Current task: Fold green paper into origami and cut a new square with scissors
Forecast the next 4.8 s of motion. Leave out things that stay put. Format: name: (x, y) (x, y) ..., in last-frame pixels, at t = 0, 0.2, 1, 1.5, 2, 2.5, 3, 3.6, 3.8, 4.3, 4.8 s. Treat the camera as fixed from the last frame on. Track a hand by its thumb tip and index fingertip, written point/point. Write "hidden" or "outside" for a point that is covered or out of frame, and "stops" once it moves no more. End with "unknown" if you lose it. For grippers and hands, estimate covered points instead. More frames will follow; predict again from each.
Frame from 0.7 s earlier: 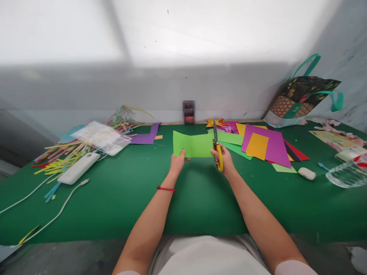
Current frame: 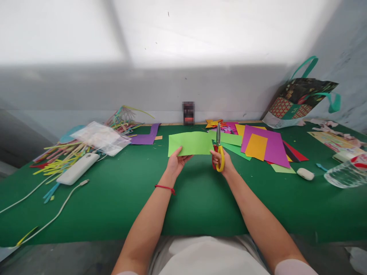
light green creased paper sheet: (191, 144) (192, 143) (190, 123) (190, 122) (196, 126) (196, 128) (197, 128) stops
scissors with yellow and red handles: (219, 150) (221, 149) (208, 156) (202, 162) (205, 162) (205, 162) stops
left hand: (182, 148)/(185, 144) (184, 148)/(186, 146) (184, 129)/(185, 125) (182, 129)/(182, 123) (188, 133)/(188, 128) (189, 133)/(189, 130) (190, 134)/(191, 130) (193, 140)/(193, 144) (193, 137)/(193, 150) (193, 139)/(196, 148) (194, 139)/(194, 147)
right hand: (209, 151)/(216, 148) (212, 150)/(216, 148) (205, 149)/(202, 155) (196, 159)/(196, 159) (198, 158)/(197, 158) stops

